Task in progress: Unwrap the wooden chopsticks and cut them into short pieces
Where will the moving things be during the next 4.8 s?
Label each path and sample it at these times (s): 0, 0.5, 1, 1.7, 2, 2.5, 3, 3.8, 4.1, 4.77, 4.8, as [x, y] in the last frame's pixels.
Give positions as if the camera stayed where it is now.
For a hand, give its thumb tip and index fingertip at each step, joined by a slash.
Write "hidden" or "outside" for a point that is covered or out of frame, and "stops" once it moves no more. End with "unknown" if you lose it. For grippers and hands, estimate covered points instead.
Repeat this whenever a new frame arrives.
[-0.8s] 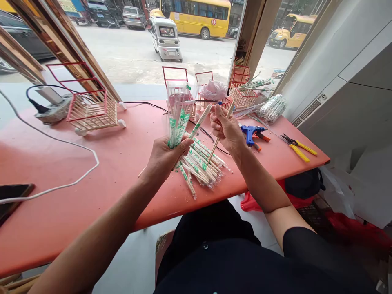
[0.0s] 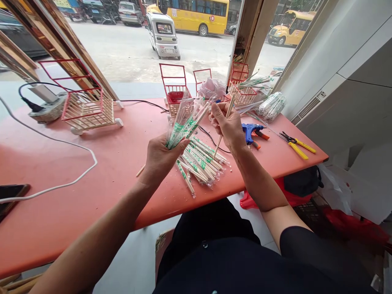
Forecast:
bundle of bare wooden chopsticks: [225, 127] [205, 130] [223, 126] [223, 127] [216, 127] [243, 119] [233, 122] [228, 124] [225, 125] [189, 142] [189, 141]
bunch of clear green-printed chopstick wrappers: [181, 127] [176, 120] [176, 123] [182, 128] [179, 127] [182, 132] [165, 146] [192, 171] [181, 147] [125, 78] [124, 77]
left hand: [188, 142]/[180, 149] [189, 137]/[182, 144] [194, 141]/[182, 149] [195, 147]/[180, 155] [196, 144]/[180, 153] [194, 148]/[186, 153] [173, 162]/[166, 165] [175, 166]/[182, 172] [167, 147]/[170, 150] [158, 79]/[158, 92] [157, 77]/[158, 94]
right hand: [206, 97]/[215, 110] [186, 116]/[199, 126] [203, 98]/[208, 111] [202, 100]/[211, 117] [194, 108]/[198, 125] [242, 85]/[229, 93] [232, 82]/[231, 104] [213, 94]/[214, 107] [208, 98]/[207, 110] [169, 140]/[178, 155] [168, 140]/[179, 155]

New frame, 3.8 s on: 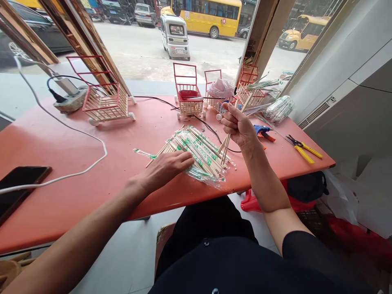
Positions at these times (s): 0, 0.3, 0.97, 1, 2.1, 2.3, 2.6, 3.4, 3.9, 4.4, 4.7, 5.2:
bundle of bare wooden chopsticks: [235, 124] [233, 125] [198, 137] [198, 137] [235, 120] [256, 116] [242, 120] [229, 126] [202, 137] [225, 132] [230, 126] [257, 118]
bunch of clear green-printed chopstick wrappers: [197, 167] [189, 143] [145, 76] [144, 75] [193, 133] [175, 147] [195, 160] [137, 88] [157, 88] [172, 121] [192, 139] [156, 151]
left hand: [181, 161]/[188, 168] [177, 142]/[179, 145] [174, 78]/[172, 90] [173, 76]/[172, 91] [207, 146]/[201, 158] [186, 154]/[181, 165] [183, 163]/[184, 166] [174, 116]/[173, 118] [191, 100]/[187, 112] [198, 126]/[194, 136] [210, 148]/[204, 158] [170, 156]/[168, 168]
right hand: [223, 94]/[223, 107] [218, 98]/[217, 109] [181, 134]/[186, 150] [180, 134]/[187, 150] [219, 100]/[213, 114] [257, 85]/[246, 96] [246, 87]/[242, 107] [211, 103]/[204, 118] [182, 137]/[192, 151] [203, 116]/[199, 129] [210, 103]/[209, 122] [266, 83]/[255, 100]

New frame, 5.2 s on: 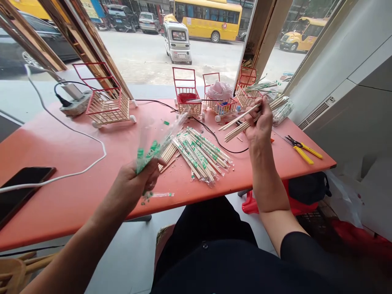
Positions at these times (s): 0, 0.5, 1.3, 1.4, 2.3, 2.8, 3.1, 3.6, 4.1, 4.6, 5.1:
bundle of bare wooden chopsticks: [254, 118] [242, 119] [201, 140] [198, 139] [227, 127] [241, 123] [248, 114] [242, 123] [208, 141] [210, 139] [228, 127]
bunch of clear green-printed chopstick wrappers: [153, 151] [200, 166] [142, 84] [146, 81] [187, 131] [184, 149] [161, 144] [197, 148] [150, 86] [171, 99] [175, 126]
left hand: [166, 156]/[165, 168] [181, 163]/[188, 169] [173, 101]/[172, 101] [172, 99]/[174, 100] [205, 144]/[201, 153] [193, 159]/[189, 167] [178, 157]/[160, 166] [184, 148]/[184, 154] [186, 103]/[180, 107] [191, 101]/[192, 117] [198, 137]/[195, 143]
right hand: [262, 84]/[251, 100] [244, 86]/[243, 110] [180, 141]/[187, 152] [178, 144]/[188, 155] [206, 104]/[216, 123] [236, 90]/[232, 105] [253, 80]/[243, 95] [246, 85]/[235, 94] [185, 135]/[187, 149] [183, 132]/[190, 141] [208, 105]/[206, 118]

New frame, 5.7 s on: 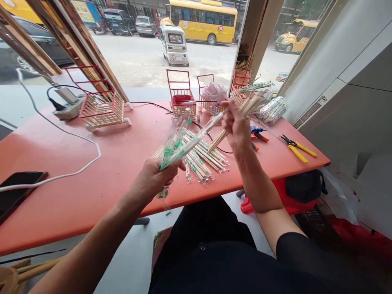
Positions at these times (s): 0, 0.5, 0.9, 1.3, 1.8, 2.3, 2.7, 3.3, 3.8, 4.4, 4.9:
bundle of bare wooden chopsticks: [233, 123] [230, 122] [235, 121] [236, 121] [240, 121] [202, 136] [200, 140] [221, 127] [236, 121] [233, 123] [209, 135]
bunch of clear green-printed chopstick wrappers: [173, 149] [192, 155] [195, 153] [188, 142] [183, 133] [153, 93] [153, 91] [180, 127] [174, 147] [191, 147] [140, 95]
left hand: [184, 160]/[180, 170] [181, 159]/[180, 166] [184, 151]/[183, 154] [185, 148]/[176, 151] [180, 141]/[175, 145] [184, 111]/[177, 111] [178, 102]/[178, 110] [197, 141]/[196, 151] [183, 159]/[178, 168] [181, 154]/[175, 158] [176, 111]/[173, 118]
right hand: [230, 92]/[222, 101] [223, 85]/[224, 108] [236, 80]/[235, 106] [235, 81]/[231, 102] [237, 84]/[228, 94] [175, 135]/[183, 146] [172, 136]/[187, 149] [199, 103]/[209, 121] [234, 90]/[230, 106] [232, 85]/[229, 104] [186, 122]/[185, 134]

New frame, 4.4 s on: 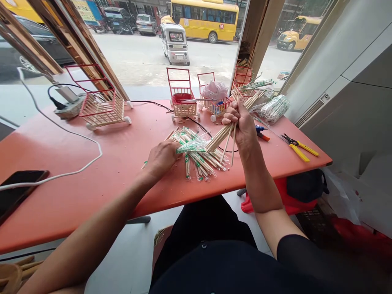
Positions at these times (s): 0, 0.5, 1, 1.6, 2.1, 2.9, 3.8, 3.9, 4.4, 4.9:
bundle of bare wooden chopsticks: [233, 122] [210, 134] [199, 141] [220, 129] [227, 121] [236, 121] [219, 130] [216, 130] [202, 141] [218, 132]
bunch of clear green-printed chopstick wrappers: [191, 146] [140, 93] [128, 78] [158, 118] [180, 134] [196, 149] [150, 97] [154, 95] [145, 86] [150, 106]
left hand: [181, 153]/[176, 157] [176, 110]/[173, 117] [160, 85]/[164, 95] [184, 126]/[185, 136] [197, 150]/[191, 161] [183, 155]/[182, 157] [182, 115]/[174, 117] [189, 112]/[175, 115] [176, 86]/[173, 97] [184, 118]/[183, 124]
right hand: [232, 83]/[230, 102] [186, 120]/[185, 133] [171, 141]/[186, 151] [194, 107]/[195, 123] [208, 97]/[204, 111] [235, 81]/[234, 102] [197, 103]/[191, 119] [191, 111]/[189, 127] [175, 136]/[187, 149] [192, 112]/[194, 125]

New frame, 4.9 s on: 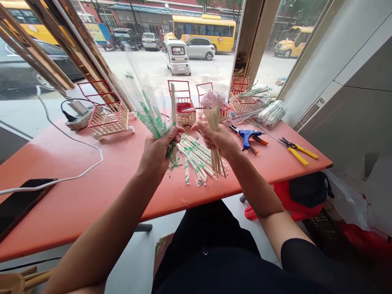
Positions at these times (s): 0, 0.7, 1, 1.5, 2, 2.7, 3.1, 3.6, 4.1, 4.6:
bundle of bare wooden chopsticks: [215, 137] [221, 129] [228, 125] [252, 121] [231, 126] [232, 127] [202, 143] [189, 151] [196, 145] [188, 156]
bunch of clear green-printed chopstick wrappers: [150, 116] [184, 137] [174, 149] [144, 157] [190, 145] [189, 133] [156, 118] [137, 112] [151, 122] [114, 110]
left hand: [182, 126]/[182, 131] [195, 151]/[194, 159] [185, 163]/[183, 172] [165, 163]/[165, 169] [186, 155]/[181, 158] [186, 142]/[181, 146] [182, 132]/[169, 136] [168, 114]/[165, 122] [178, 123]/[175, 132] [147, 108]/[149, 110]
right hand: [189, 119]/[192, 131] [199, 109]/[204, 124] [215, 101]/[211, 113] [250, 93]/[242, 103] [224, 99]/[226, 114] [223, 96]/[225, 111] [177, 137]/[190, 145] [174, 159]/[180, 165] [173, 148]/[183, 156] [176, 164]/[182, 170]

